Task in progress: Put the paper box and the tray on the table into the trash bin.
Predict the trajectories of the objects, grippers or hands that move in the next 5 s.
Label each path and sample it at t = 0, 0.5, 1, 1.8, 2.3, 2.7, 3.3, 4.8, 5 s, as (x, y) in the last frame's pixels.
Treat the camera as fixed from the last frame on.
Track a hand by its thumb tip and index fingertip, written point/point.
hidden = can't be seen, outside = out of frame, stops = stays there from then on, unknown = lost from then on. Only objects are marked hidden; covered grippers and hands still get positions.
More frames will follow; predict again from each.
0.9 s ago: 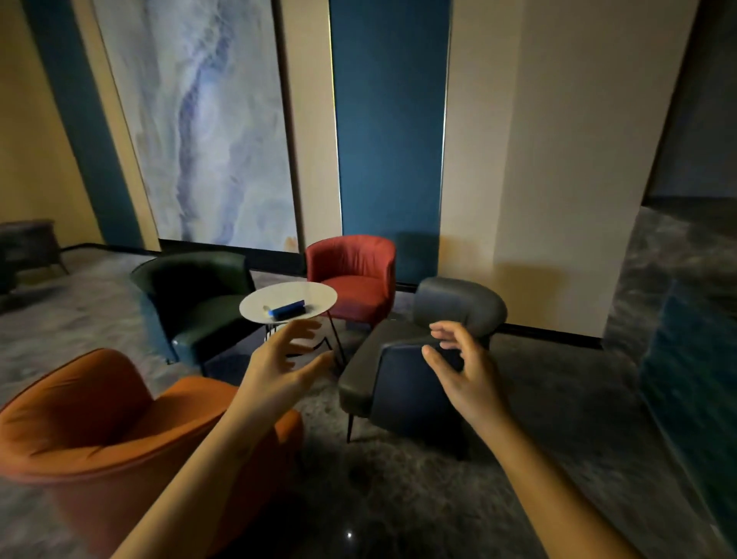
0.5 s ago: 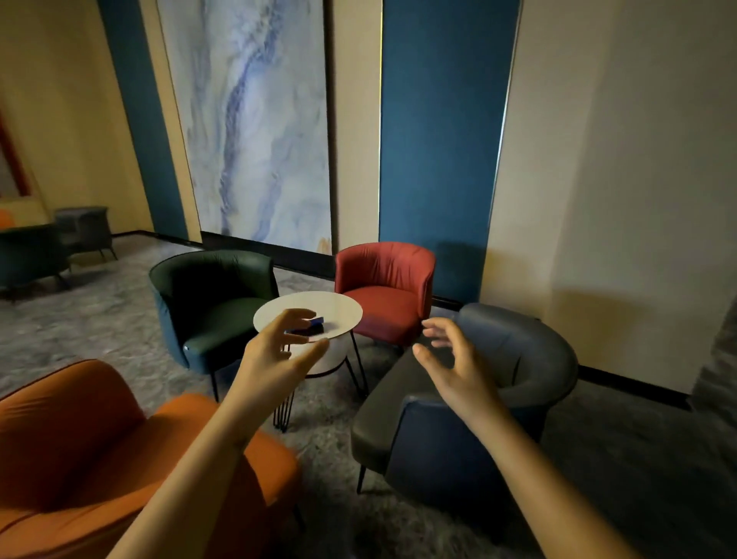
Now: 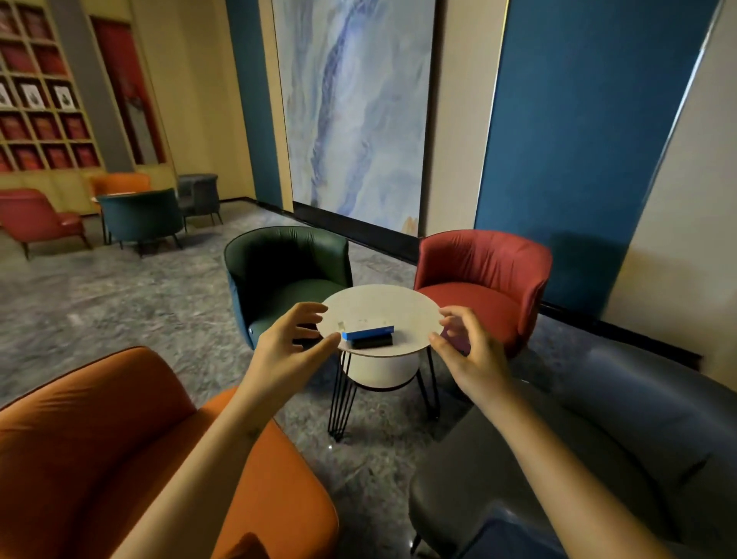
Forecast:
blue and white Anker paper box: (366, 328) (366, 328) (366, 328) (358, 299) (335, 289) (337, 318) (335, 316) hidden hidden
black plastic tray: (372, 342) (372, 342) (372, 342) (372, 342) (372, 342) (372, 342) (368, 327) outside hidden
left hand: (338, 332)/(331, 310) (346, 243)/(342, 233) (348, 290)/(343, 285) (346, 292)/(339, 287) (341, 287)/(334, 283) (341, 313)/(332, 314) (338, 310)/(330, 312) unknown
right hand: (428, 335)/(436, 314) (393, 255)/(398, 245) (366, 300)/(370, 284) (366, 309)/(377, 296) (346, 306)/(356, 292) (369, 332)/(373, 322) (373, 324)/(373, 318) outside unknown

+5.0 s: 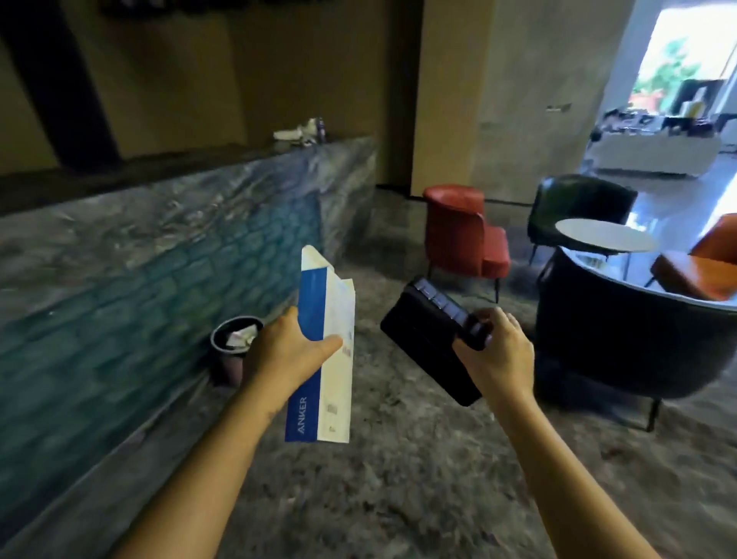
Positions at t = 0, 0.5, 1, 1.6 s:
blue and white Anker paper box: (321, 353) (233, 293) (197, 251) (202, 266)
black plastic tray: (438, 340) (309, 263) (253, 229) (225, 267)
left hand: (337, 334)/(318, 323) (241, 270)/(226, 272) (201, 233)/(190, 236) (202, 255)/(192, 257)
right hand: (457, 337)/(468, 318) (320, 245)/(324, 234) (253, 215)/(258, 208) (224, 247)/(228, 242)

